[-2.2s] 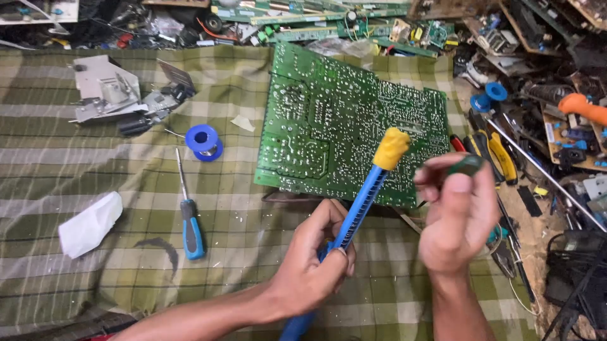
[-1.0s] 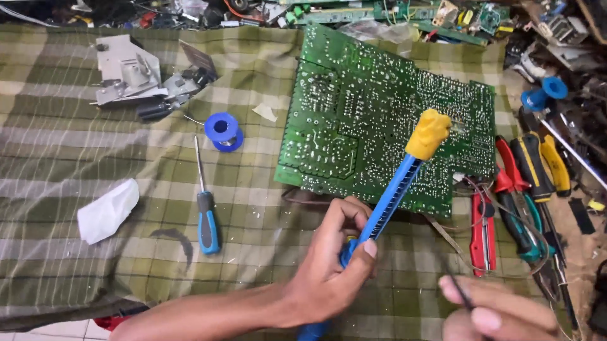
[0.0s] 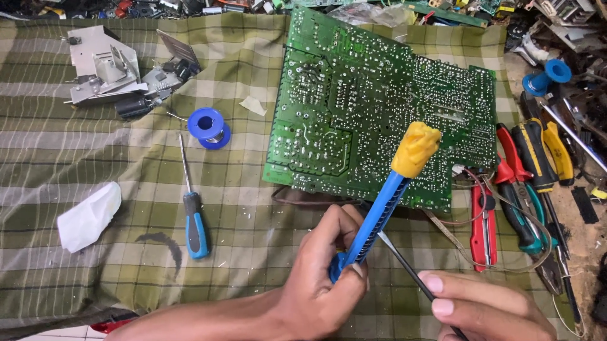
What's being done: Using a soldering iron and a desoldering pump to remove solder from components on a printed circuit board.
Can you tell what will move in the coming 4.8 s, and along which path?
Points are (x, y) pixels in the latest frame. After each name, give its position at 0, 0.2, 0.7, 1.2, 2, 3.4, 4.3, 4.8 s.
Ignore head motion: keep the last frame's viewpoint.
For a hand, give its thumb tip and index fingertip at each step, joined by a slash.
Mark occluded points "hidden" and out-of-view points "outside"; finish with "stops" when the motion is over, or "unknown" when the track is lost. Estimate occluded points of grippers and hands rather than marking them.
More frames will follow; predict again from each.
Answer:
blue desoldering pump with yellow cap: (340, 266) (342, 267) (342, 265) (341, 266) (344, 266) (369, 273) (398, 288) (354, 258)
green-handled screwdriver with black shaft: (432, 298) (430, 301) (424, 304) (421, 303) (423, 295) (433, 237) (464, 228) (540, 262)
left hand: (358, 266)/(346, 258) (360, 266)/(346, 259) (359, 265)/(345, 257) (359, 265)/(344, 257) (358, 264)/(344, 256) (395, 266)/(380, 262) (408, 279)/(408, 256) (369, 252)/(369, 230)
right hand: (439, 327)/(435, 306) (441, 328)/(436, 310) (440, 327)/(432, 310) (437, 331)/(429, 310) (436, 323)/(429, 295) (413, 243)/(413, 240) (440, 240)/(410, 216) (565, 290)/(542, 225)

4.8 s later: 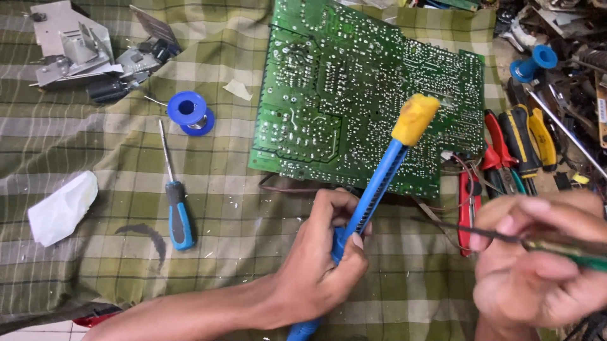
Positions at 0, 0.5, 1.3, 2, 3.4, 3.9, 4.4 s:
blue desoldering pump with yellow cap: (341, 243) (326, 233) (327, 235) (328, 241) stops
green-handled screwdriver with black shaft: (526, 242) (486, 289) (469, 295) (449, 295) (479, 299) (459, 298) (438, 296)
left hand: (356, 237)/(357, 215) (341, 225)/(340, 204) (340, 230)/(339, 208) (344, 240)/(343, 216) (355, 241)/(349, 219) (355, 239)/(349, 219) (351, 235)/(346, 218)
right hand: (551, 269)/(528, 206) (474, 309)/(490, 270) (485, 330)/(473, 276) (492, 309)/(449, 281) (505, 326)/(487, 280) unknown

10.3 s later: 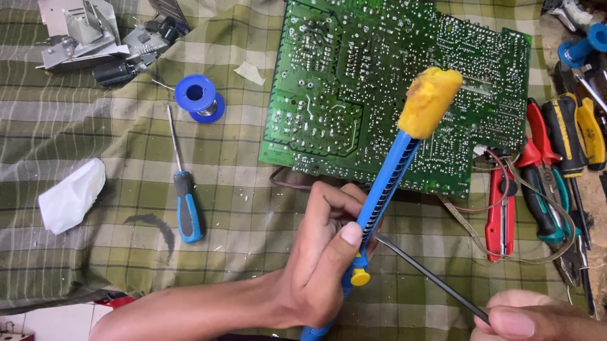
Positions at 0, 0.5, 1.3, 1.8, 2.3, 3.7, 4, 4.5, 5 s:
blue desoldering pump with yellow cap: (357, 262) (354, 263) (359, 269) (371, 264) (382, 269) (401, 255) (393, 267) outside outside
green-handled screwdriver with black shaft: (482, 315) (465, 319) (423, 255) (402, 223) stops
left hand: (354, 230)/(360, 222) (348, 229)/(358, 218) (353, 236)/(364, 227) (399, 259)/(389, 244) (419, 271)/(406, 254) (383, 278)/(384, 243) (369, 283)/(360, 261) outside outside
right hand: (502, 301)/(488, 318) (454, 271)/(440, 290) (405, 224)/(403, 213) (452, 228)/(449, 199) (498, 213)/(499, 173) (556, 232)/(519, 228) (517, 286)/(472, 256) outside outside

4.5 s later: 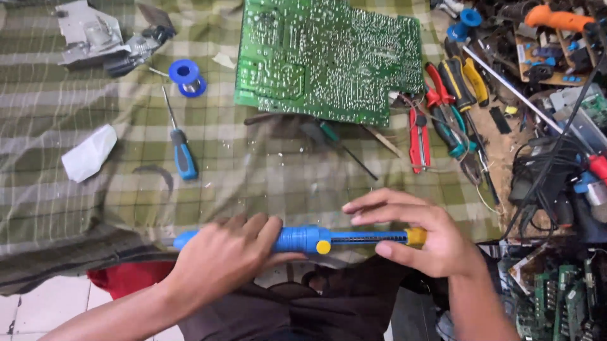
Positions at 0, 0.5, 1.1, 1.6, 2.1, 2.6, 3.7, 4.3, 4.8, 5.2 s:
blue desoldering pump with yellow cap: (315, 240) (312, 303) (316, 315) (310, 304) (311, 279) outside outside (248, 11) stops
orange-handled soldering iron: (539, 16) (539, 16) (539, 16) (539, 16) (539, 16) (539, 16) (538, 13) (462, 48) (383, 95) (381, 98)
left hand: (304, 259)/(264, 241) (303, 310)/(260, 302) (288, 299)/(276, 326) (301, 317)/(262, 304) (296, 299)/(293, 274) outside/(285, 30) outside/(257, 1) outside/(263, 15) (237, 3)/(267, 19) (236, 6)/(264, 17)
right hand: (379, 250)/(356, 230) (370, 321)/(320, 311) (348, 327)/outside (375, 300)/(337, 298) (422, 272)/(401, 243) (418, 59)/(423, 47) (558, 8)/(564, 6) (481, 52)/(493, 50) (397, 87)/(408, 88) (396, 88)/(407, 89)

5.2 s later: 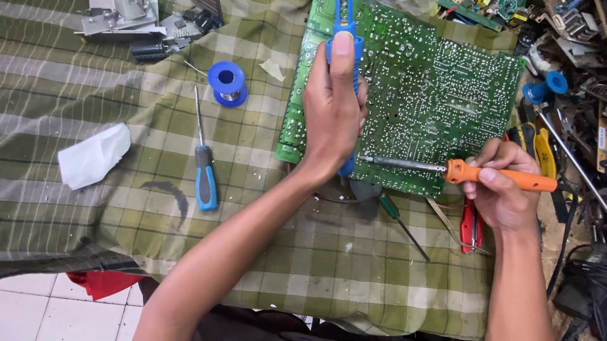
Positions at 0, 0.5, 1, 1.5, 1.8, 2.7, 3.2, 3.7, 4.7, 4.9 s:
blue desoldering pump with yellow cap: (351, 53) (350, 55) (327, 41) (307, 38) (302, 41) (301, 29) (368, 198) outside (271, 266) (271, 266)
orange-handled soldering iron: (458, 171) (455, 171) (455, 171) (454, 172) (456, 172) (496, 170) outside outside outside outside
left hand: (342, 47)/(362, 58) (340, 48)/(359, 62) (311, 44)/(340, 42) (288, 39)/(331, 69) (286, 47)/(331, 71) (280, 43)/(328, 48) (374, 234)/(353, 204) outside (289, 293)/(251, 269) (289, 292)/(249, 269)
right hand: (484, 170)/(496, 173) (483, 170)/(496, 172) (478, 169)/(492, 171) (479, 169)/(494, 172) (480, 169)/(496, 172) (525, 170)/(536, 169) outside outside outside outside

